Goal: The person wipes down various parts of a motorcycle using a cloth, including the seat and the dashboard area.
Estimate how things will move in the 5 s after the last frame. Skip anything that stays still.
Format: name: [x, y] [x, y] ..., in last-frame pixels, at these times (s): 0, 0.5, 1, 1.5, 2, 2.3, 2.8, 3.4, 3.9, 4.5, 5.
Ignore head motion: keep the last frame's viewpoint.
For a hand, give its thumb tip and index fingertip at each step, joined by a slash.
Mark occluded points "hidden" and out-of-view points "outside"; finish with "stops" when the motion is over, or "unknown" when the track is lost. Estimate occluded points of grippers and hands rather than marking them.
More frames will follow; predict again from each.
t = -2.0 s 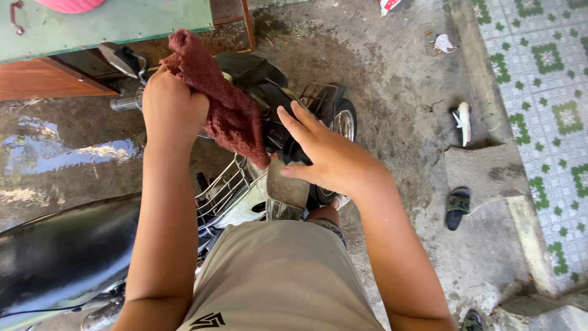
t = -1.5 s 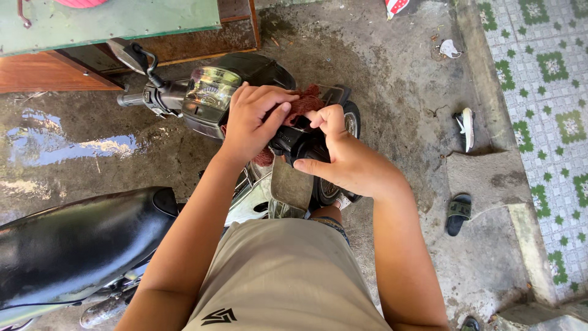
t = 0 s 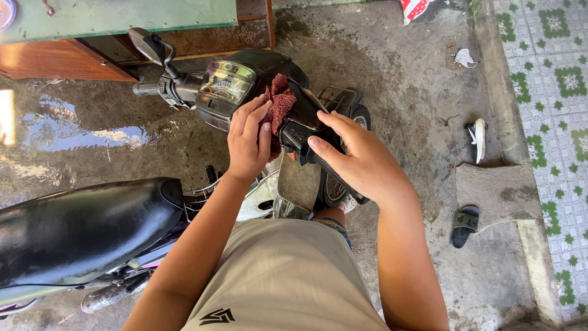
dark red cloth: [278, 103] [279, 102] [279, 102] [278, 102] [278, 102] [278, 101] [279, 101] [278, 101] [293, 106] [306, 117] [295, 110]
left hand: [267, 121]/[267, 103] [267, 122]/[267, 104] [267, 122]/[267, 104] [265, 122]/[267, 104] [267, 121]/[267, 103] [267, 121]/[267, 103] [267, 121]/[267, 103] [266, 120]/[267, 101] [278, 116]/[284, 105] [290, 117]/[299, 101] [278, 114]/[290, 100]
right hand: [312, 143]/[323, 114] [316, 140]/[320, 115] [318, 139]/[321, 117] [315, 139]/[319, 115] [315, 139]/[319, 115] [315, 139]/[320, 114] [315, 139]/[320, 114] [316, 138]/[320, 114] [332, 115]/[332, 96] [313, 140]/[322, 106] [314, 138]/[326, 106]

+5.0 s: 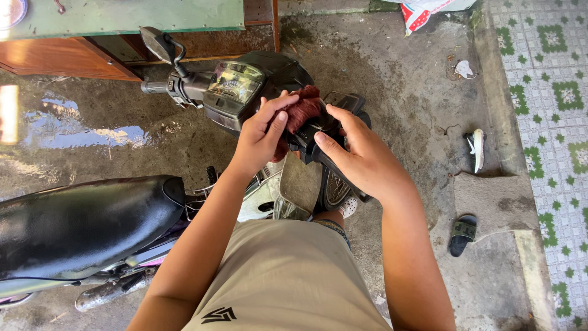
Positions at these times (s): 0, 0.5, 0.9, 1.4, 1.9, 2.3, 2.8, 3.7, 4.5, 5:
dark red cloth: [301, 110] [315, 118] [298, 112] [259, 109] [243, 112] [222, 105] [235, 111] [267, 110] [256, 168] [366, 218]
left hand: [285, 114]/[297, 100] [300, 122]/[312, 108] [283, 112]/[292, 98] [253, 84]/[256, 63] [238, 63]/[242, 50] [214, 63]/[216, 58] [223, 75]/[222, 65] [282, 80]/[289, 73] [240, 180]/[236, 166] [367, 225]/[352, 221]
right hand: [320, 137]/[332, 107] [322, 139]/[334, 107] [323, 137]/[331, 105] [320, 138]/[329, 102] [315, 156]/[323, 113] [311, 166]/[305, 112] [310, 164]/[307, 107] [315, 158]/[299, 131] [323, 141]/[315, 122] [363, 167]/[352, 173]

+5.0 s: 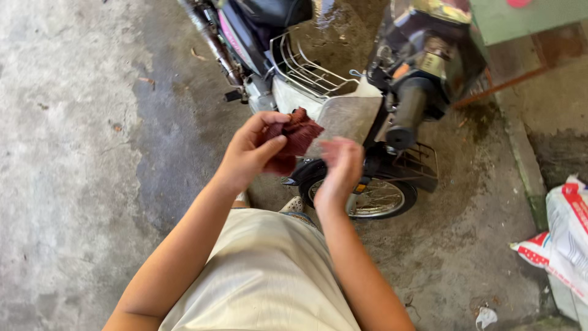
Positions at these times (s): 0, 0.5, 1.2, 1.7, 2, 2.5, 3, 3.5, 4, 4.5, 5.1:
dark red cloth: [291, 138] [167, 157] [60, 72] outside outside outside outside outside outside outside outside
left hand: [283, 139]/[286, 120] [140, 155]/[147, 148] [26, 67]/[28, 63] outside outside outside outside outside outside outside outside
right hand: [350, 140]/[340, 135] [165, 156]/[170, 143] [81, 51]/[77, 50] outside outside outside outside outside outside outside outside

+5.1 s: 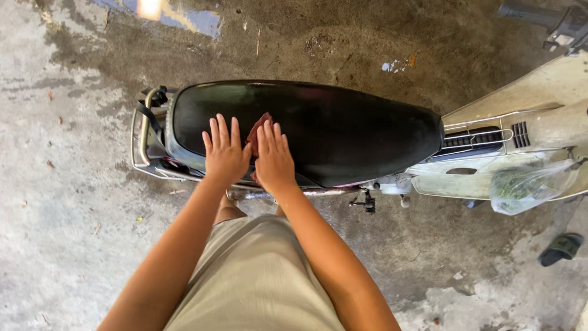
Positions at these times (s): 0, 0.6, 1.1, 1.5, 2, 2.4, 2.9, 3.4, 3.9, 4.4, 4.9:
dark red cloth: [260, 136] [378, 130] [340, 134] [373, 126] [293, 119] [393, 116] [349, 111] [354, 124] [384, 150] [400, 150] [353, 160]
left hand: [250, 146]/[232, 119] [251, 149]/[234, 118] [253, 147]/[236, 116] [253, 148]/[235, 117] [256, 151]/[239, 120] [256, 148]/[238, 116] [257, 143]/[239, 112] [253, 143]/[235, 113] [254, 140]/[237, 109] stops
right hand: [263, 158]/[265, 127] [371, 142]/[385, 118] [342, 148]/[347, 122] [368, 140]/[381, 116] [296, 132]/[297, 108] [394, 120]/[401, 108] [345, 127]/[355, 102] [357, 139]/[364, 115] [376, 168]/[392, 144] [396, 168]/[412, 142] [352, 180]/[360, 155]

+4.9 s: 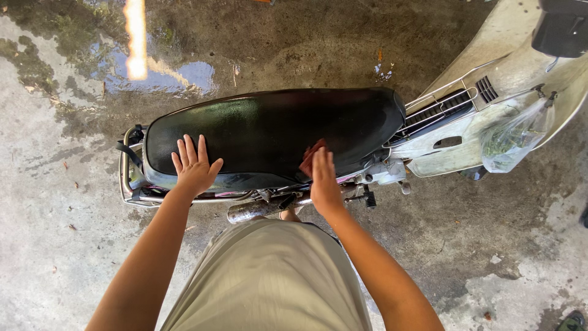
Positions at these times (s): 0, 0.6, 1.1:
dark red cloth: [313, 159] [364, 141] [373, 118]
right hand: [319, 178]/[317, 153] [363, 157]/[377, 129] [381, 124]/[389, 101]

